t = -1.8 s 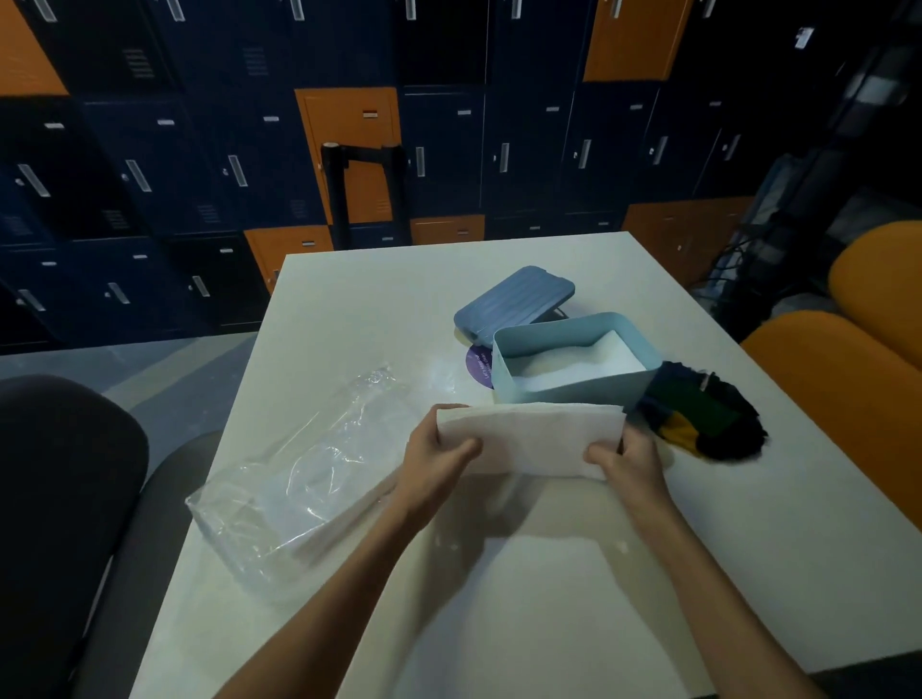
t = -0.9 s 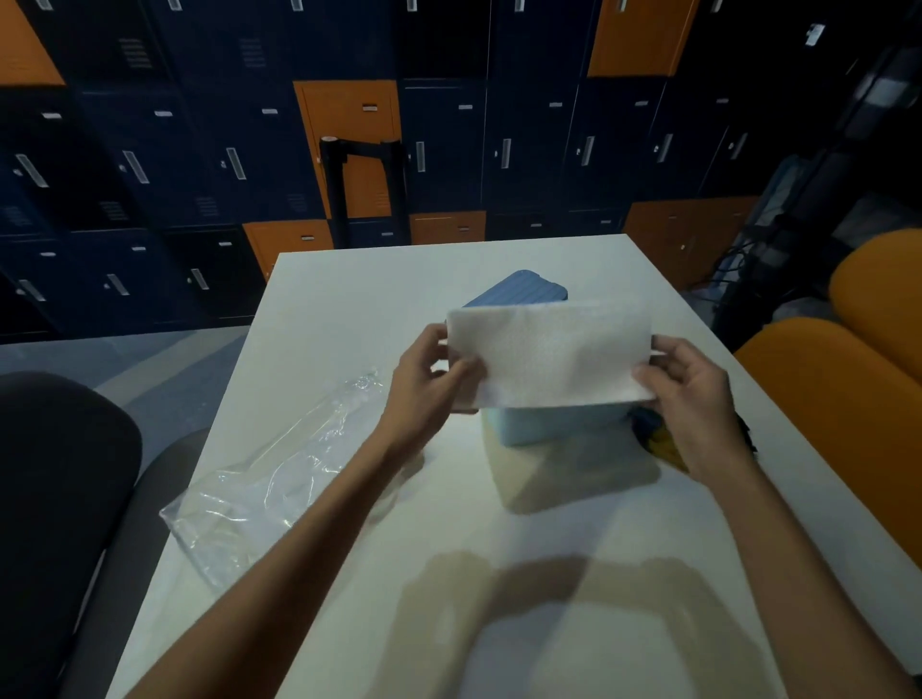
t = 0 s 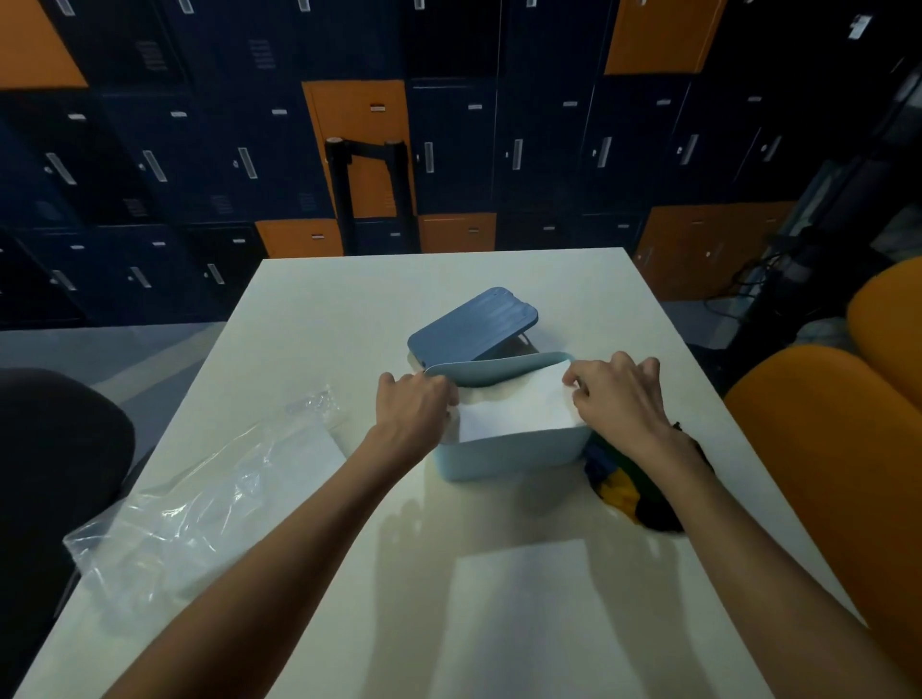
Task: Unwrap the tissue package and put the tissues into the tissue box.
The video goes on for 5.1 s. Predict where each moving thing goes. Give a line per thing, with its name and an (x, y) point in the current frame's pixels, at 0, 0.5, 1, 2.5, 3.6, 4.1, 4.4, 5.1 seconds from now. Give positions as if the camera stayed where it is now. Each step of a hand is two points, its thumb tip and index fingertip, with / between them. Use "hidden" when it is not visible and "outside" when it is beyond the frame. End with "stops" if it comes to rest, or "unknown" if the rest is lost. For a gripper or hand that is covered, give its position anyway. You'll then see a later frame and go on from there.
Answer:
white tissue stack: (514, 408) (509, 409) (498, 417) stops
white tissue stack: (252, 497) (252, 497) (252, 497) (252, 497) (294, 470) (282, 467) (286, 437) (415, 498)
left hand: (437, 397)/(453, 391) (430, 398)/(442, 398) (428, 404)/(437, 397) (299, 526)/(268, 421) (294, 529)/(264, 426) (287, 535)/(263, 428) (289, 514)/(272, 407) (365, 471)/(367, 462)
right hand: (579, 379)/(568, 367) (556, 402)/(532, 382) (564, 404)/(539, 396) (326, 455)/(337, 464) (347, 428)/(386, 420) (330, 432)/(352, 413) (350, 403)/(344, 387) (496, 507)/(498, 483)

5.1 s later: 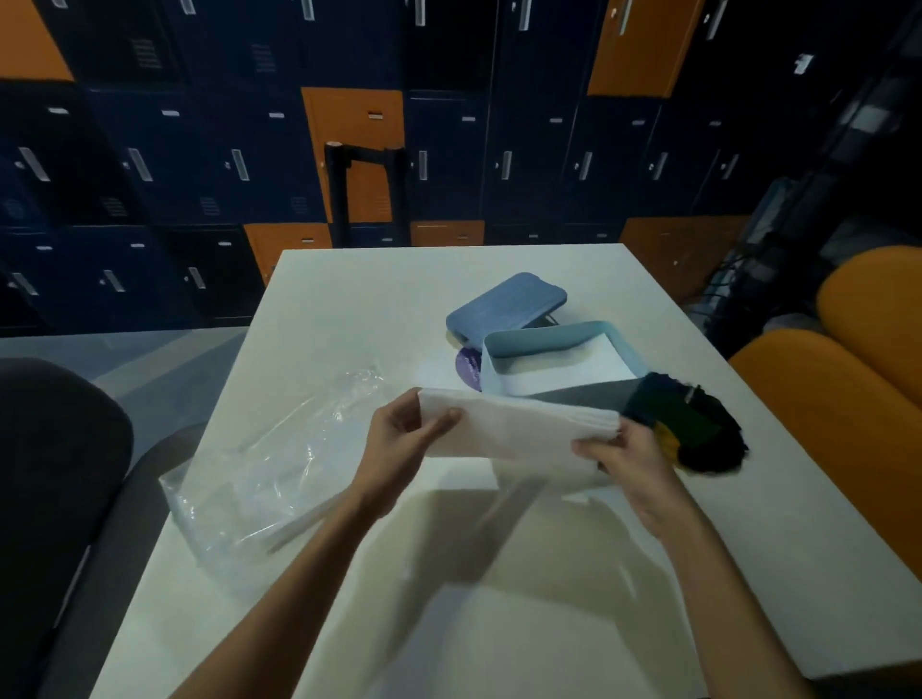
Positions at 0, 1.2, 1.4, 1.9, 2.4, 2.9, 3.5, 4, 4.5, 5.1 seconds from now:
white tissue stack: (519, 428) (582, 295) (577, 336) (574, 362) (578, 361) (555, 371) (567, 362) stops
white tissue stack: (310, 468) (310, 468) (310, 468) (310, 468) (310, 468) (310, 468) (310, 468) (353, 448) (356, 426) (391, 371)
left hand: (457, 415)/(455, 409) (498, 305)/(491, 298) (503, 344)/(495, 327) (502, 362)/(490, 330) (502, 361)/(508, 326) (498, 371)/(498, 368) (381, 466)/(333, 368) (383, 484)/(331, 415) (382, 485)/(321, 408) (372, 492)/(327, 417)
right hand: (574, 446)/(577, 423) (655, 304)/(650, 298) (642, 326)/(639, 317) (625, 343)/(622, 331) (631, 338)/(616, 312) (607, 370)/(586, 355) (416, 379)/(409, 376) (392, 419)/(397, 415) (396, 377)/(388, 378) (437, 338)/(428, 334)

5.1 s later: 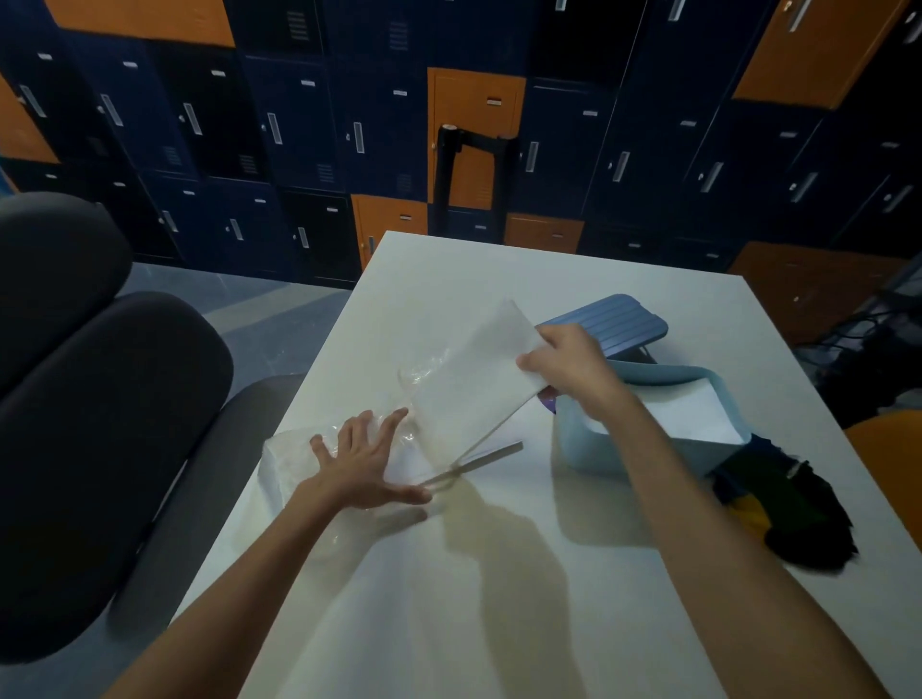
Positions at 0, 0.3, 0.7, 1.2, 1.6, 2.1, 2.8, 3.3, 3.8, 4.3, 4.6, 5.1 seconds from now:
white tissue stack: (475, 383) (532, 360) (647, 396) (661, 496) (656, 478) (654, 476) (657, 472) (684, 451) (665, 396) (663, 404) (657, 412) (640, 413)
left hand: (434, 492)/(404, 408) (481, 368)/(461, 327) (591, 386)/(593, 376) (590, 493)/(585, 457) (588, 485)/(585, 454) (569, 469)/(565, 465) (564, 459)/(564, 454) (578, 441)/(580, 434) (577, 378)/(572, 376) (576, 378)/(570, 372) (570, 389)/(574, 353) (576, 397)/(578, 392)
right hand: (526, 358)/(518, 352) (579, 341)/(571, 324) (682, 400)/(683, 372) (694, 508)/(706, 488) (685, 507)/(701, 472) (704, 493)/(714, 470) (720, 483)/(741, 484) (755, 464)/(761, 445) (729, 387)/(734, 389) (732, 386)/(732, 389) (727, 392)/(730, 372) (703, 405)/(688, 394)

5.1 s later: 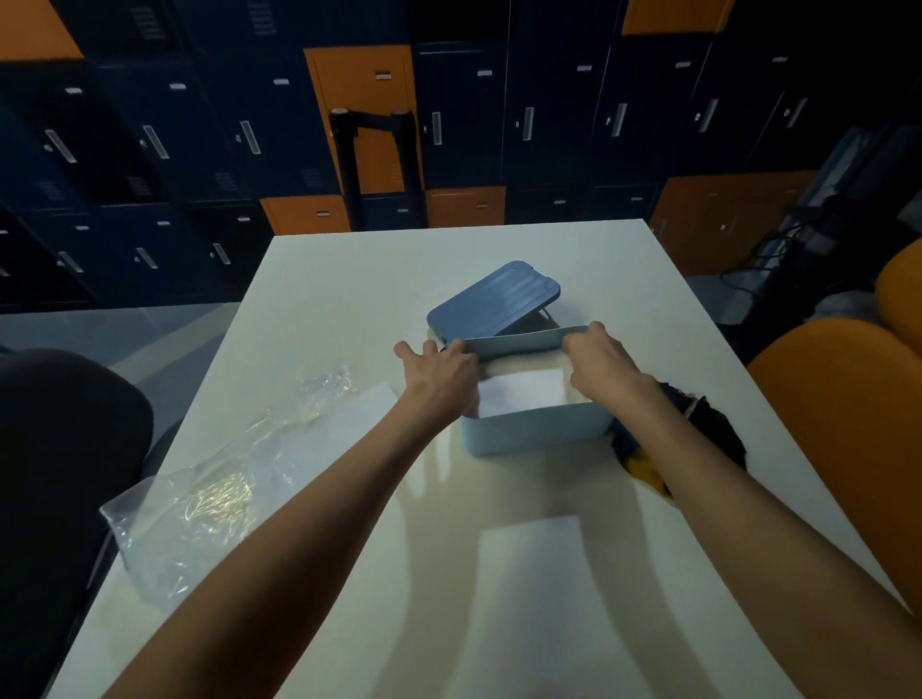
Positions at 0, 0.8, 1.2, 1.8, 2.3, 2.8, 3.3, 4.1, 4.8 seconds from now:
white tissue stack: (324, 444) (324, 444) (325, 447) (331, 430) (372, 365) (492, 418) (512, 468) (508, 464) (506, 456)
left hand: (459, 383)/(464, 376) (342, 469)/(315, 395) (345, 487)/(306, 413) (345, 489)/(309, 413) (343, 365)/(326, 333) (421, 409)/(423, 399) (453, 467)/(439, 434) (436, 484)/(436, 454) (440, 453)/(439, 447)
right hand: (589, 364)/(577, 356) (372, 394)/(375, 377) (379, 412)/(396, 407) (383, 398)/(384, 389) (444, 303)/(430, 293) (577, 400)/(575, 375) (585, 474)/(580, 442) (563, 467)/(563, 452) (567, 457)/(571, 438)

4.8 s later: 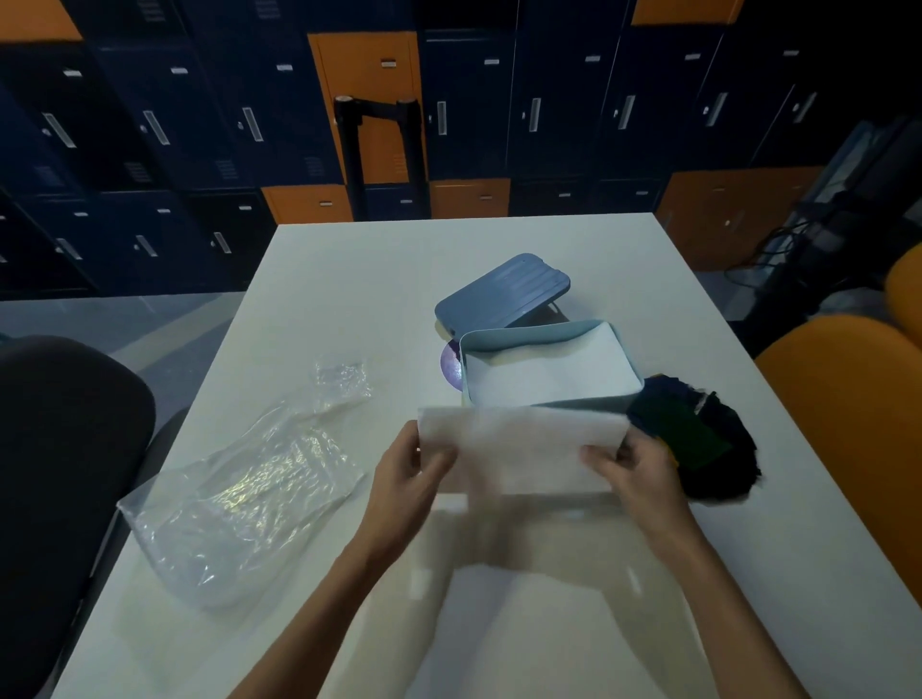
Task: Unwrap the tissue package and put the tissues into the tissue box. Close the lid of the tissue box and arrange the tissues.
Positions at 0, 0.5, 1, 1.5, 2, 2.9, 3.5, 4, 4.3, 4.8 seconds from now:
white tissue stack: (521, 450) (520, 443) (520, 467) (524, 458) (552, 399) (557, 372) (546, 373) stops
left hand: (452, 445)/(451, 440) (446, 454)/(457, 429) (444, 451)/(453, 445) (444, 471)/(452, 453) (467, 413)/(464, 404) (475, 359)/(461, 319) (489, 379)/(489, 358) (455, 309)/(442, 311) (457, 322)/(446, 328) (475, 293)/(465, 297)
right hand: (580, 451)/(584, 432) (618, 430)/(587, 424) (592, 461)/(583, 447) (584, 461)/(583, 443) (626, 387)/(626, 368) (605, 346)/(621, 313) (607, 360)/(598, 357) (569, 269)/(573, 252) (536, 277)/(549, 262) (556, 278)/(567, 276)

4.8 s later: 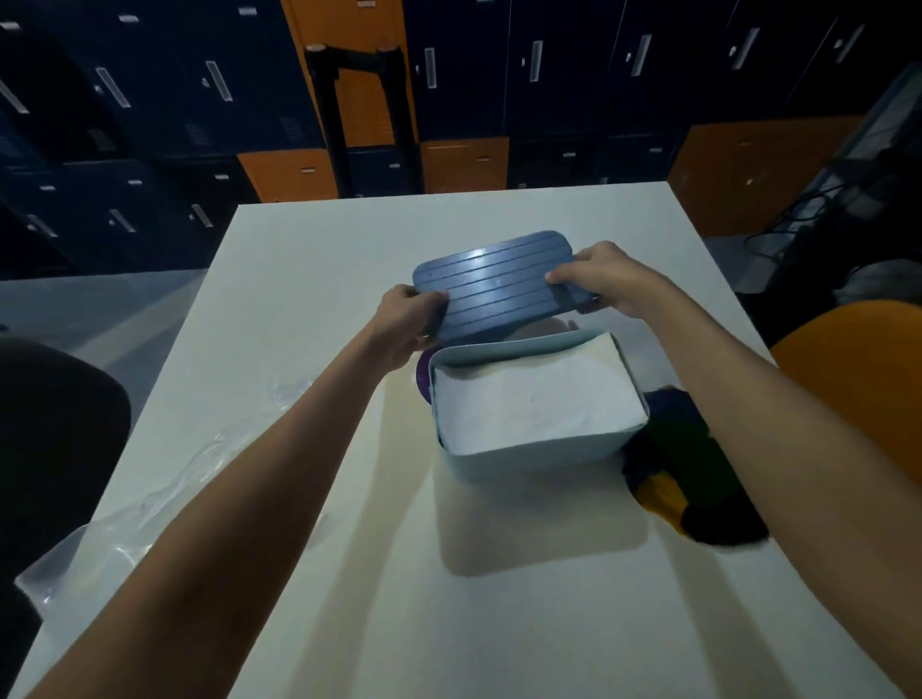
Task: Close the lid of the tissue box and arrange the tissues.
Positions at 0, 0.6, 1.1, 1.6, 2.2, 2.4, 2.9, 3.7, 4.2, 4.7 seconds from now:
light blue tissue box: (537, 408) (537, 408) (537, 408) (537, 408) (537, 408) (537, 408) (537, 408) (516, 461) (516, 461) (522, 430)
blue ribbed lid: (500, 285) (574, 313) (550, 367) (526, 377) (516, 382) (513, 387) (508, 398) (510, 395) (509, 393) (514, 384)
left hand: (449, 298)/(439, 300) (495, 291)/(487, 299) (489, 347)/(469, 360) (470, 355)/(440, 377) (451, 363)/(430, 378) (449, 372)/(421, 382) (433, 376)/(414, 378) (446, 373)/(438, 406) (417, 358)/(413, 409) (441, 325)/(426, 354)
right hand: (547, 277)/(562, 272) (635, 307)/(631, 323) (623, 348)/(617, 366) (598, 360)/(606, 376) (591, 365)/(606, 384) (587, 368)/(606, 385) (583, 367)/(603, 384) (567, 350)/(575, 372) (607, 337)/(593, 373) (605, 316)/(589, 347)

